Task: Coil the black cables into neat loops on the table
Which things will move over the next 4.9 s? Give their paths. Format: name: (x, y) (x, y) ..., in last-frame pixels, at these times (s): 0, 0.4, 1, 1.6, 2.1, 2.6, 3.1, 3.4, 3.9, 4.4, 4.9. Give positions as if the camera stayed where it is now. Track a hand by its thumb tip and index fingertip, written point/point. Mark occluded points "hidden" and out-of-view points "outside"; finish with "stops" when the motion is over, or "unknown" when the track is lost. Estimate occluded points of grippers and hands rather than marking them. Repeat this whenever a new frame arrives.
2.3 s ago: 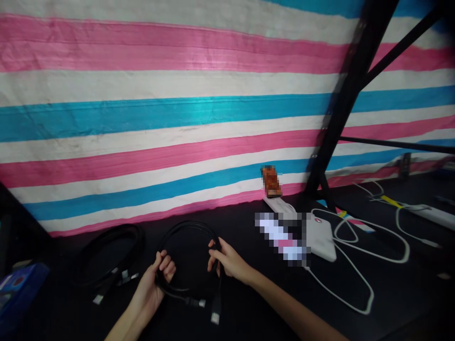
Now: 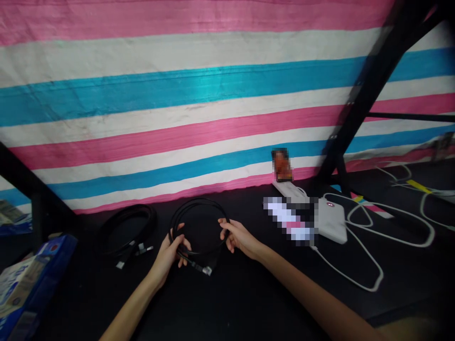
black cable coil: (199, 232) (199, 237) (202, 245) (202, 244) (196, 237) (201, 232) (204, 223) (205, 221) (204, 219) (202, 218) (203, 215)
left hand: (186, 234)/(184, 224) (181, 230)/(181, 222) (178, 237)/(177, 222) (181, 230)/(179, 240) (174, 227)/(175, 246) (179, 226)/(185, 236) (189, 232)/(187, 227) (187, 231)/(187, 228) (190, 233)/(190, 229) (188, 230)/(188, 229) (186, 232)/(185, 223)
right hand: (221, 222)/(219, 222) (219, 228)/(216, 219) (221, 227)/(217, 220) (222, 224)/(219, 222) (218, 228)/(219, 235) (222, 223)/(223, 227) (226, 216)/(224, 219) (228, 213)/(223, 215) (227, 218)/(226, 215) (229, 218)/(226, 211) (227, 218)/(226, 209)

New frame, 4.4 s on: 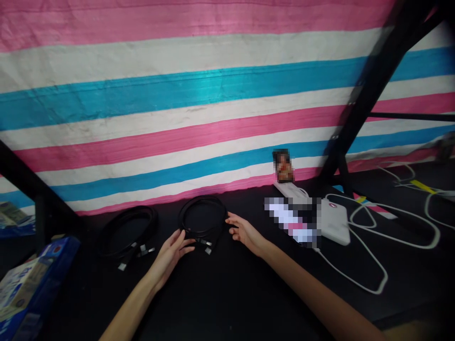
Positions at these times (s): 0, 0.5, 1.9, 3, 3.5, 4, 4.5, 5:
left hand: (189, 231)/(190, 231) (187, 233)/(186, 224) (193, 244)/(199, 230) (195, 248)/(197, 240) (194, 244)/(188, 239) (191, 244)/(193, 230) (189, 242)/(192, 231) (153, 233)/(144, 228)
right hand: (230, 219)/(227, 213) (228, 219)/(227, 210) (222, 234)/(212, 222) (220, 242)/(213, 243) (216, 261)/(216, 257) (217, 252)/(213, 243) (224, 239)/(221, 231) (225, 238)/(224, 227)

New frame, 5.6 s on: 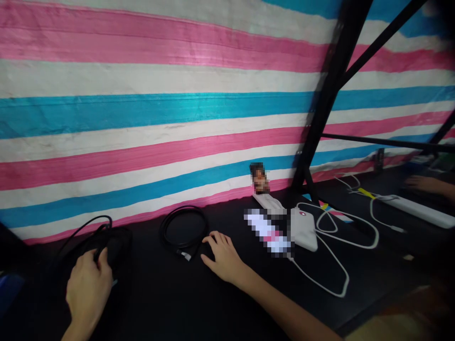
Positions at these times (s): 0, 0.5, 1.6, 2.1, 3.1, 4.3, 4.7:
black cable coil: (84, 252) (63, 249) (167, 271) (168, 265) (172, 260) (168, 248) (179, 261)
left hand: (105, 249)/(100, 250) (109, 264)/(119, 267) (152, 264)/(146, 249) (142, 251)/(138, 240) (130, 246)/(139, 240) (103, 252)/(115, 254) (140, 247)/(148, 249)
right hand: (205, 256)/(203, 244) (206, 249)/(204, 236) (194, 264)/(195, 239) (192, 261)/(194, 231) (207, 228)/(201, 228) (216, 218)/(209, 215) (206, 228)/(201, 222)

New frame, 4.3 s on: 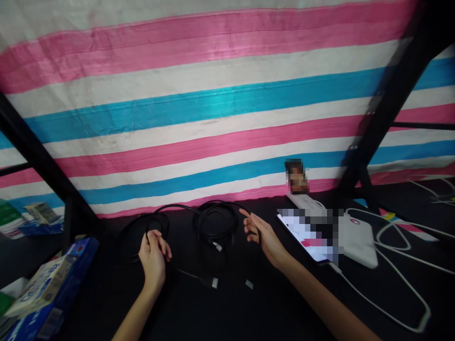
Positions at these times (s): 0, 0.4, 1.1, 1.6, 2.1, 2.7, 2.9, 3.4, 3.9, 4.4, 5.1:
black cable coil: (205, 237) (213, 250) (221, 247) (218, 245) (210, 244) (213, 234) (215, 230) (211, 228) (224, 242) (224, 242) (222, 245)
left hand: (153, 231)/(161, 235) (180, 232)/(185, 235) (202, 248)/(200, 237) (201, 245)/(195, 247) (191, 236)/(190, 254) (202, 242)/(198, 247) (203, 244)/(200, 246) (194, 243)/(191, 238) (196, 253)/(199, 244) (196, 250)/(193, 230) (192, 256)/(192, 224)
right hand: (250, 214)/(241, 210) (239, 223)/(233, 217) (237, 230)/(232, 220) (233, 235)/(230, 229) (228, 245)/(229, 256) (232, 232)/(232, 245) (233, 231)/(231, 244) (227, 247)/(226, 250) (240, 231)/(244, 212) (239, 231)/(243, 238) (235, 232)/(236, 213)

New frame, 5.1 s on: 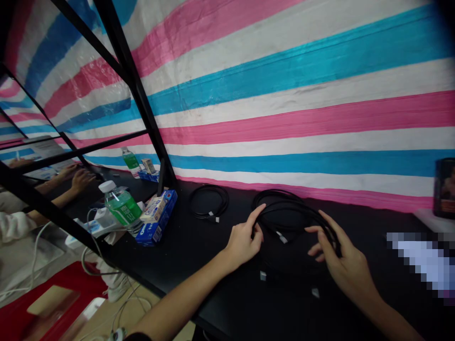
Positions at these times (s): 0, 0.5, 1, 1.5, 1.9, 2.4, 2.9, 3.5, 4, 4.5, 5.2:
black cable coil: (296, 239) (296, 237) (286, 232) (282, 226) (283, 219) (287, 219) (288, 213) (288, 212) (286, 211) stops
left hand: (257, 234)/(262, 205) (257, 226)/(261, 219) (255, 219)/(253, 219) (254, 215)/(251, 217) (265, 223)/(255, 219) (271, 229)/(263, 222) (269, 226)/(265, 223) (268, 225)/(268, 221) (267, 226)/(261, 215) (269, 230)/(268, 216) (289, 247)/(282, 221)
right hand: (318, 231)/(321, 210) (316, 232)/(322, 212) (304, 235)/(299, 226) (296, 240)/(290, 235) (301, 239)/(298, 238) (306, 235)/(310, 222) (307, 233)/(310, 222) (308, 233)/(315, 222) (310, 233)/(313, 221) (311, 233)/(315, 219) (312, 234)/(313, 225)

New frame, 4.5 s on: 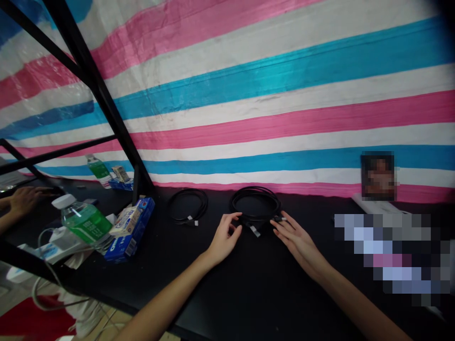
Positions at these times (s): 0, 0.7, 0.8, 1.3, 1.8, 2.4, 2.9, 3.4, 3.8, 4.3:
black cable coil: (188, 206) (188, 206) (188, 206) (188, 206) (188, 206) (197, 209) (200, 210) (201, 201) (217, 198) (256, 224)
left hand: (242, 227)/(242, 214) (260, 240)/(254, 217) (262, 240)/(256, 218) (259, 234)/(256, 218) (221, 211)/(217, 198) (206, 207)/(204, 195) (184, 208)/(178, 207) (175, 194)/(180, 195) (193, 193)/(194, 206) (225, 207)/(230, 209)
right hand: (276, 225)/(280, 211) (278, 225)/(279, 217) (278, 225)/(279, 217) (277, 226)/(279, 213) (287, 226)/(286, 215) (282, 230)/(281, 221) (282, 230)/(280, 223) (282, 230)/(279, 223) (272, 228)/(267, 223) (277, 224)/(271, 228)

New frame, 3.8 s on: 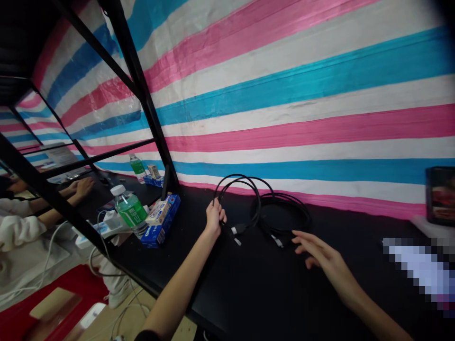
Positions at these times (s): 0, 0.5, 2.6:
black cable coil: (240, 202) (282, 233) (284, 245)
left hand: (218, 194)/(218, 206) (249, 211)/(253, 214) (250, 224)/(243, 237)
right hand: (301, 239)/(294, 234) (306, 235)/(299, 240) (324, 247)/(312, 240)

